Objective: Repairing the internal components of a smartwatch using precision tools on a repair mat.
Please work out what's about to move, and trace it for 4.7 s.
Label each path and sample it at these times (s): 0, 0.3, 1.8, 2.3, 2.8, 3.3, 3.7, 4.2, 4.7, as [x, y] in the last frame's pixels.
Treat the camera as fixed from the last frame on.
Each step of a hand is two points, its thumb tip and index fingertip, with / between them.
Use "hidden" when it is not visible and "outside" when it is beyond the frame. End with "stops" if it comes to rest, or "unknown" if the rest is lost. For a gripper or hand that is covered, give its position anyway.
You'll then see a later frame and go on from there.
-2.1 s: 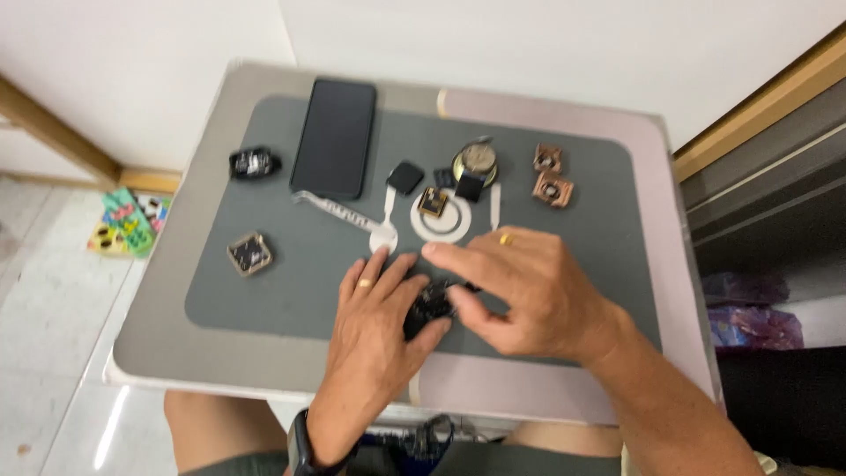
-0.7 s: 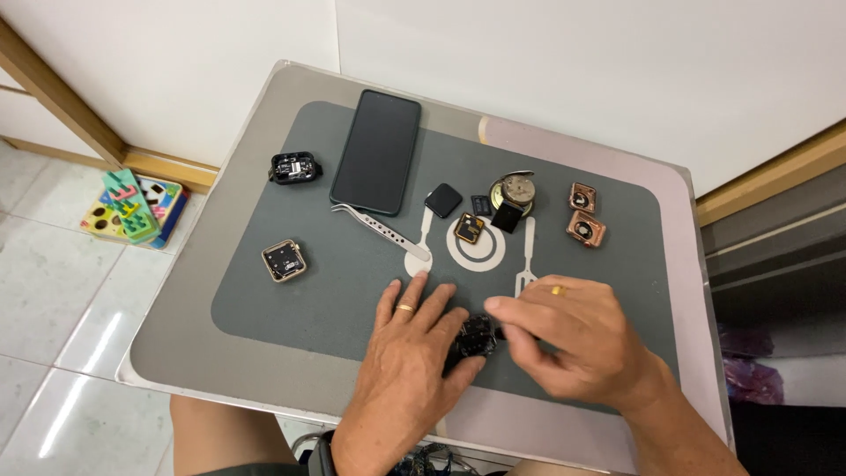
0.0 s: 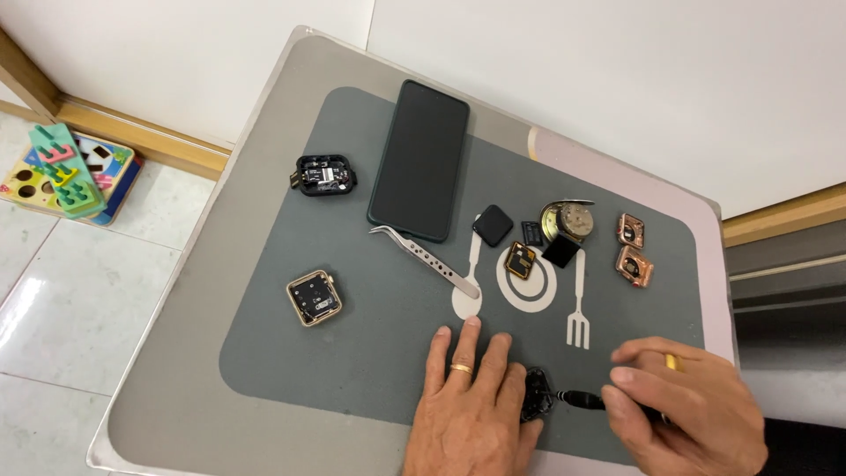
black precision screwdriver: [595, 402] [585, 394] [671, 407] [664, 413] [658, 418] [663, 420] [671, 430] hidden hidden
opened black smartwatch body: [534, 394] [535, 382] [550, 399] [539, 408] [550, 401] [554, 403] [554, 405] [543, 413] [553, 409]
left hand: [536, 424]/[518, 367] [537, 408]/[520, 364] [557, 429]/[546, 374] [557, 426]/[552, 378] [569, 430]/[550, 377] [565, 433]/[553, 378] [563, 432]/[557, 381] [561, 428]/[557, 380] [566, 432]/[566, 375]
right hand: [608, 383]/[614, 370] [600, 387]/[592, 370] [646, 379]/[651, 373] [630, 398]/[637, 414] [581, 444]/[663, 365] [635, 399]/[660, 364] [645, 394]/[647, 391] [632, 402]/[633, 420] [645, 411]/[643, 414]

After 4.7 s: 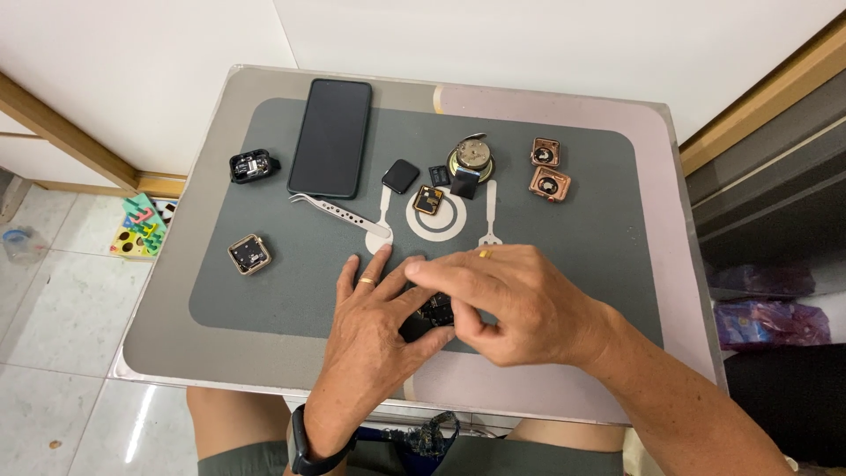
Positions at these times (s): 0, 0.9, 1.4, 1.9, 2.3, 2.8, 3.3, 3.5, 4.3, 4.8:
right hand: [465, 282]/[418, 272] [444, 270]/[433, 251] [466, 264]/[427, 255] [441, 274]/[421, 260] [446, 268]/[433, 256] [464, 272]/[421, 263] [458, 274]/[425, 276] [442, 276]/[433, 269] [445, 281]/[440, 278] [469, 275]/[426, 284]

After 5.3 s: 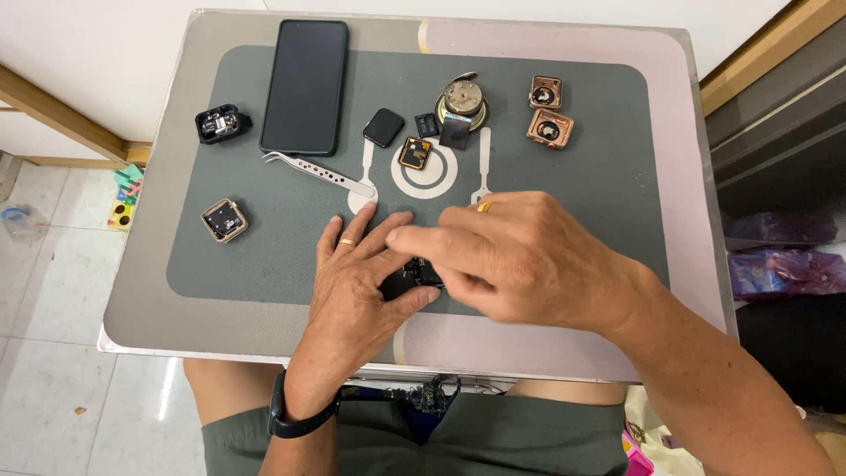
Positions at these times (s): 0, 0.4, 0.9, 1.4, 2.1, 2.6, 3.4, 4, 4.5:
right hand: [445, 234]/[398, 235] [427, 235]/[409, 224] [440, 239]/[393, 230] [431, 243]/[405, 223] [439, 244]/[404, 225] [443, 243]/[400, 238] [428, 240]/[412, 225] [433, 240]/[407, 229] [426, 232]/[417, 221]

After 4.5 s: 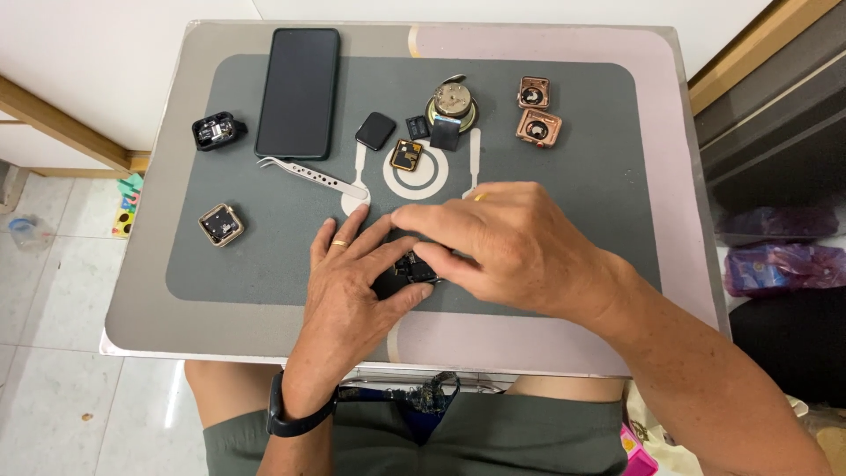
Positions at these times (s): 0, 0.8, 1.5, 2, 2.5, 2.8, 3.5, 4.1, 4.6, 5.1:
right hand: [413, 231]/[403, 220] [418, 234]/[403, 224] [418, 237]/[413, 226] [440, 233]/[393, 221] [421, 227]/[396, 224] [431, 225]/[399, 227] [433, 230]/[400, 213] [442, 232]/[399, 227] [446, 235]/[399, 232] [434, 226]/[400, 223]

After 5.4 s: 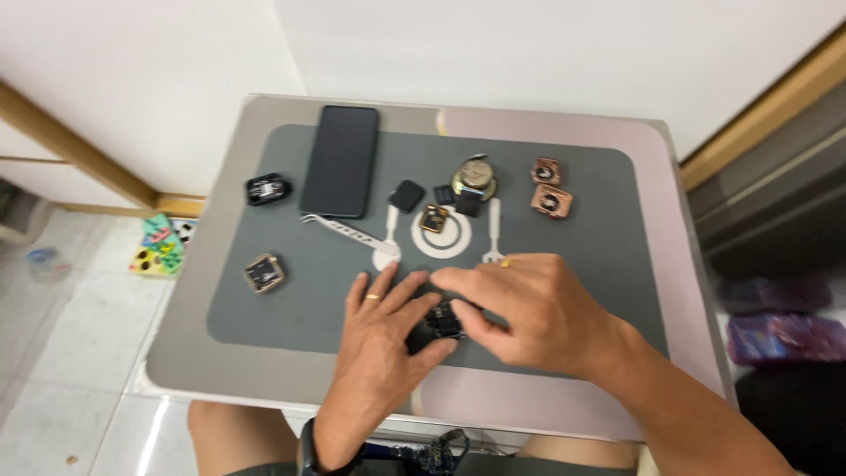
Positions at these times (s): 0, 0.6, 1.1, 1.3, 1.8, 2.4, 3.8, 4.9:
right hand: [460, 294]/[438, 282] [461, 294]/[442, 274] [461, 298]/[443, 282] [475, 303]/[431, 296] [458, 290]/[442, 294] [468, 298]/[435, 298] [450, 295]/[432, 287] [458, 293]/[429, 287]

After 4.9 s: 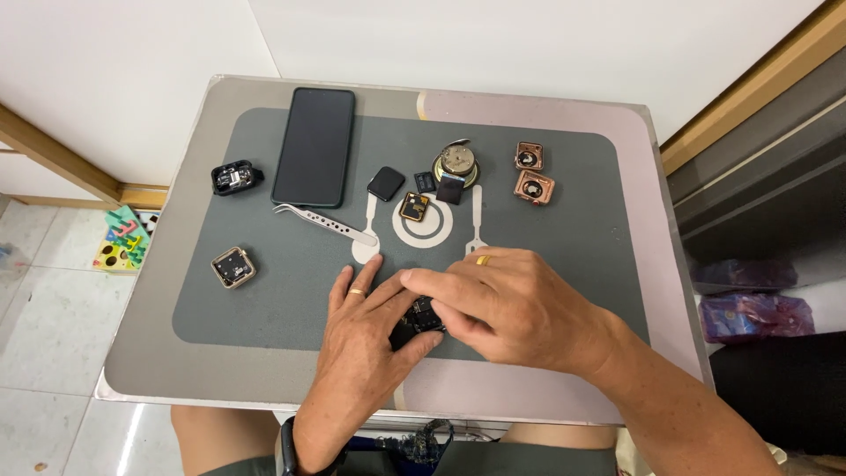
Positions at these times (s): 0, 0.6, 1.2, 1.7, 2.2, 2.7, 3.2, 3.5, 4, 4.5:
black precision screwdriver: hidden [548, 190] [530, 158] [529, 158] [530, 158] [530, 162] [532, 160] [537, 158] [555, 191] [542, 187]
left hand: [436, 334]/[427, 279] [437, 336]/[419, 292] [438, 336]/[420, 293] [440, 336]/[422, 293] [440, 337]/[422, 293] [440, 336]/[420, 293] [441, 336]/[421, 294] [440, 336]/[422, 294] [448, 345]/[415, 278] [458, 181]/[462, 166]
right hand: [441, 282]/[411, 276] [522, 176]/[550, 132] [526, 149]/[551, 116] [524, 149]/[547, 119] [527, 148]/[551, 118] [527, 150]/[546, 122] [529, 147]/[548, 118] [538, 140]/[555, 116] [561, 136]/[555, 113] [522, 155]/[521, 131]

